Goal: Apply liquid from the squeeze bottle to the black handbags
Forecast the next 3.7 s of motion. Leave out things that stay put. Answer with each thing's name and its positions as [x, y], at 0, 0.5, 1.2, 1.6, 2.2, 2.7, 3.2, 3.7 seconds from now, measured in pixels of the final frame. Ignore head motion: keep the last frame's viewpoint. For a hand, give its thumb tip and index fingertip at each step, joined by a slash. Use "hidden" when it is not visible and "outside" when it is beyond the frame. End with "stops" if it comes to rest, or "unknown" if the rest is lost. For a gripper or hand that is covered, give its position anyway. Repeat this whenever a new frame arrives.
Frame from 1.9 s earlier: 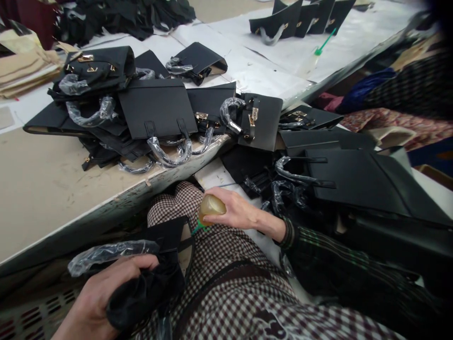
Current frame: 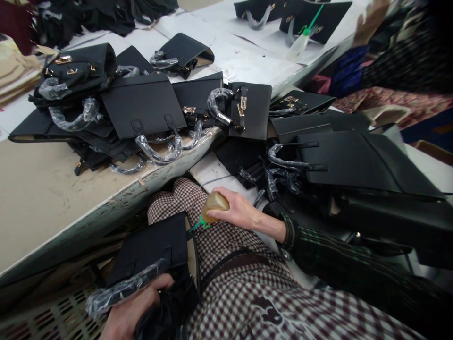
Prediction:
amber squeeze bottle with green nozzle: [214, 207] [219, 207] [225, 234] [225, 221] [223, 219] [223, 221] [225, 230] [224, 220]
left hand: [156, 305]/[164, 312] [160, 306]/[164, 315] [158, 300]/[159, 312] [159, 302]/[156, 318] [157, 299]/[156, 315] [161, 299]/[163, 310] [158, 297]/[160, 311] [159, 294]/[159, 309]
right hand: [208, 213]/[210, 200] [212, 210]/[216, 201] [217, 235]/[217, 226] [219, 223]/[221, 214] [215, 220]/[218, 211] [214, 226]/[216, 212] [219, 234]/[219, 222] [215, 226]/[216, 212]

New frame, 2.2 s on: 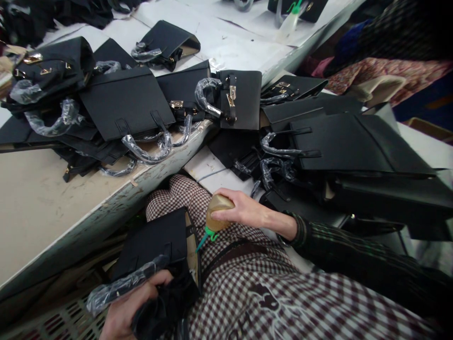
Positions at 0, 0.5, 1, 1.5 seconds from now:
amber squeeze bottle with green nozzle: [219, 213] [219, 216] [221, 225] [219, 215]
left hand: [158, 298]/[157, 314] [162, 297]/[164, 308] stops
right hand: [211, 216]/[213, 207] [210, 222]/[211, 208] [214, 230]/[214, 217] [210, 222]/[212, 208]

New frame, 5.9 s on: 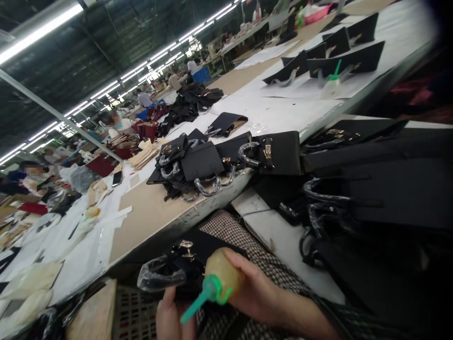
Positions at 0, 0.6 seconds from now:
amber squeeze bottle with green nozzle: [223, 275] [226, 246]
right hand: [226, 250]/[211, 262] [225, 226]/[211, 235]

